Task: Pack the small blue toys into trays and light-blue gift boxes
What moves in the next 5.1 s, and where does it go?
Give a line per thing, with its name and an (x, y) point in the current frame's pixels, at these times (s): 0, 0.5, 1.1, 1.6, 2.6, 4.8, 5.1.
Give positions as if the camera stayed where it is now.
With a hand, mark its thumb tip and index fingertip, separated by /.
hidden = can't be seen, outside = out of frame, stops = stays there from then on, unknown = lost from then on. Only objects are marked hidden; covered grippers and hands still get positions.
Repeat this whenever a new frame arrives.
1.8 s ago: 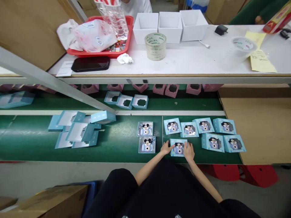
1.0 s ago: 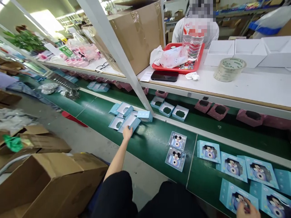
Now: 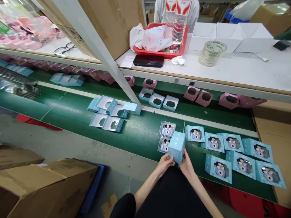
light-blue windowed box lid: (177, 147) (176, 150) (186, 158) (198, 163) (205, 159) stops
light-blue windowed box lid: (170, 103) (170, 103) (170, 103) (170, 103) (168, 145) (171, 139) (174, 140)
tray with small blue toy: (164, 145) (164, 145) (186, 160) (198, 165) (205, 160) stops
tray with small blue toy: (167, 129) (167, 129) (167, 129) (167, 129) (167, 129) (171, 140) (173, 141)
left hand: (172, 155)/(173, 155) (161, 144)/(161, 143) (181, 158)/(178, 151) (188, 150)/(188, 149) (176, 143)/(175, 143) unknown
right hand: (184, 149)/(178, 149) (183, 148)/(180, 147) (193, 158)/(195, 155) (192, 160)/(194, 152) (176, 137)/(172, 138) (173, 138)/(175, 136) (178, 140)/(181, 139)

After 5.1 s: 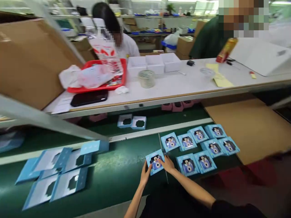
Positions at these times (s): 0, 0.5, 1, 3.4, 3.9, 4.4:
light-blue gift box with toy: (205, 162) (205, 159) (203, 161) (268, 129) (272, 123) (272, 123)
light-blue windowed box lid: (187, 165) (187, 165) (188, 167) (260, 136) (263, 129) (263, 129)
light-blue windowed box lid: (156, 162) (170, 167) (167, 173) hidden (255, 131) (255, 131)
tray with small blue toy: (156, 162) (170, 168) (166, 174) hidden hidden hidden
left hand: (152, 164)/(150, 160) (167, 168)/(163, 165) (163, 174)/(159, 175) (255, 129)/(254, 132) (212, 149)/(207, 150) (220, 153)/(208, 151)
right hand: (159, 159)/(163, 155) (208, 162)/(210, 157) (214, 163)/(211, 161) unknown

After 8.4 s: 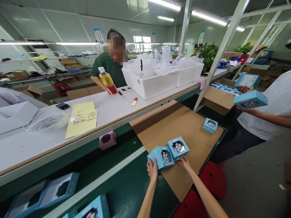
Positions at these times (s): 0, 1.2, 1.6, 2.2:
light-blue gift box with toy: (92, 211) (92, 211) (92, 211) outside
light-blue gift box with toy: (162, 157) (190, 134) (197, 135) (197, 135)
light-blue gift box with toy: (178, 147) (197, 126) (196, 131) hidden
left hand: (153, 159)/(148, 158) (189, 131)/(192, 134) outside outside

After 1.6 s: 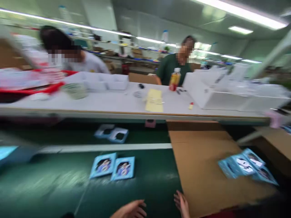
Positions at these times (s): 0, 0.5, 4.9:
light-blue gift box with toy: (103, 165) (95, 170) (214, 164)
light-blue gift box with toy: (123, 168) (118, 175) (222, 166)
left hand: (141, 201)/(140, 202) (93, 173)/(91, 173) unknown
right hand: (179, 189)/(175, 187) (120, 178)/(127, 172) outside

